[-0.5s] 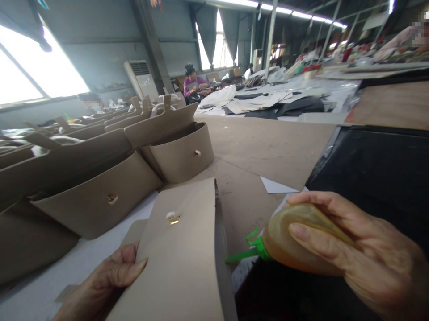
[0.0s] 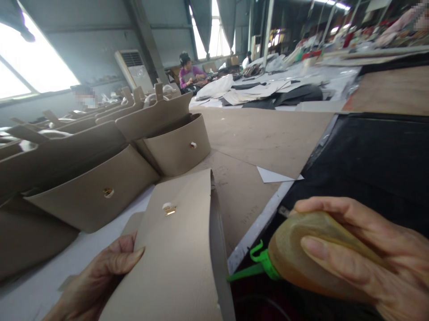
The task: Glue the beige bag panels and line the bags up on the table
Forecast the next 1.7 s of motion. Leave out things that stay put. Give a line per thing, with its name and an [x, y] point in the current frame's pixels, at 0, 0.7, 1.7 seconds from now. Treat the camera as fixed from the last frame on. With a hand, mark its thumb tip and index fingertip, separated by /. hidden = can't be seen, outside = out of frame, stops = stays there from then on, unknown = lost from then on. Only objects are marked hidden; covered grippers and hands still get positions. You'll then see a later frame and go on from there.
beige handbag with gold clasp: [178, 250] [175, 254] [172, 267]
amber glue bottle with green nozzle: [316, 257] [316, 254] outside
right hand: [304, 232]/[300, 213] [297, 229]/[296, 212] [330, 286]/[317, 249]

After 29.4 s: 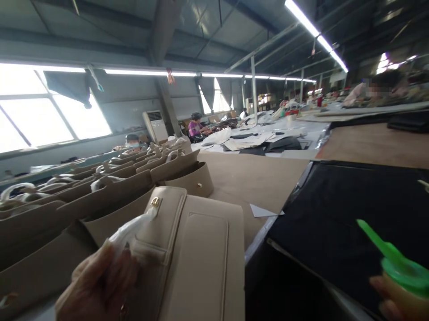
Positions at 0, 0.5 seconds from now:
beige handbag with gold clasp: [191, 259] [235, 155]
left hand: [121, 243]/[104, 278] [193, 103]/[194, 116]

